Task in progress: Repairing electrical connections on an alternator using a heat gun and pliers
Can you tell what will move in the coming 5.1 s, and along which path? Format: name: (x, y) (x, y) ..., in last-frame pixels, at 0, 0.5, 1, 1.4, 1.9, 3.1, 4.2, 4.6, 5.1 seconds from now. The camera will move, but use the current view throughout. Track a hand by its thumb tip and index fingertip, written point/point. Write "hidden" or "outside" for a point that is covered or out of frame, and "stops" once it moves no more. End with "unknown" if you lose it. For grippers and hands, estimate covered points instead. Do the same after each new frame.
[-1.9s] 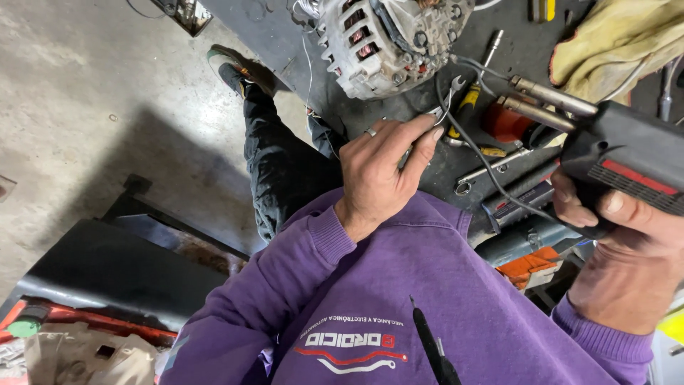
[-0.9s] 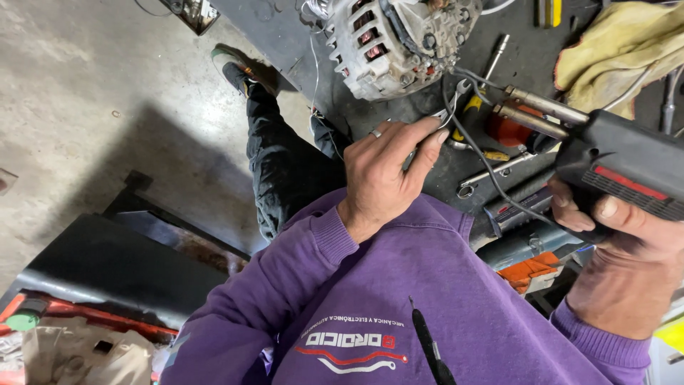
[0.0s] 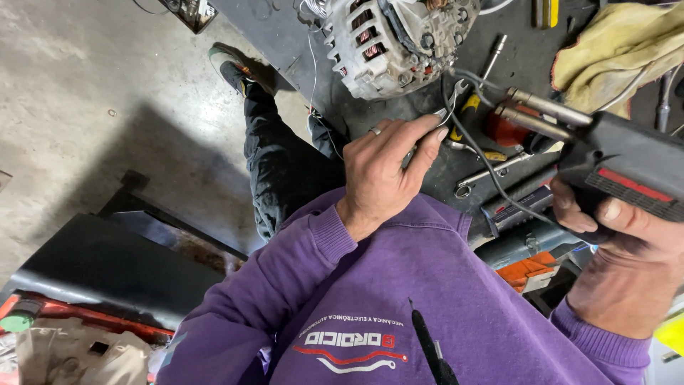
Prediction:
thin silver solder wire: (448, 118) (450, 116) (448, 117) (450, 117) (449, 114) (448, 96) (443, 93) stops
left hand: (442, 131)/(439, 123) (444, 130)/(440, 122) (443, 130)/(440, 121) (443, 130)/(440, 122) (442, 130)/(439, 115) (443, 113)/(436, 104) (436, 109)/(427, 97) stops
right hand: (609, 210)/(575, 157) (607, 210)/(568, 170) (611, 207)/(569, 164) (612, 209)/(579, 163) (614, 207)/(575, 164) (615, 208)/(577, 164) (611, 209)/(580, 164) (611, 209)/(577, 167) (610, 209)/(572, 164)

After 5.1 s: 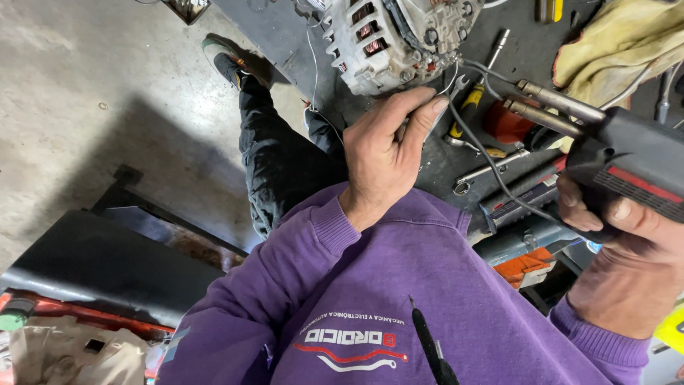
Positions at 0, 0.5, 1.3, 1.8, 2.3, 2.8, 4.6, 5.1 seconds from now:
black soldering gun: (618, 155) (617, 155) (622, 160) (610, 149) (611, 149) (644, 169) (599, 32) outside
thin silver solder wire: (447, 91) (449, 102) (451, 105) (451, 109) (454, 113) (449, 136) (288, 163) (291, 100)
left hand: (439, 106)/(431, 93) (445, 118)/(436, 109) (446, 121)/(437, 112) (445, 125)/(437, 117) (447, 130)/(438, 123) (433, 149)/(423, 144) (359, 200)/(347, 194) (363, 184)/(355, 176)
right hand: (615, 212)/(576, 165) (616, 212)/(578, 149) (625, 214)/(579, 165) (616, 204)/(569, 167) (619, 203)/(570, 165) (656, 228)/(591, 172) outside outside

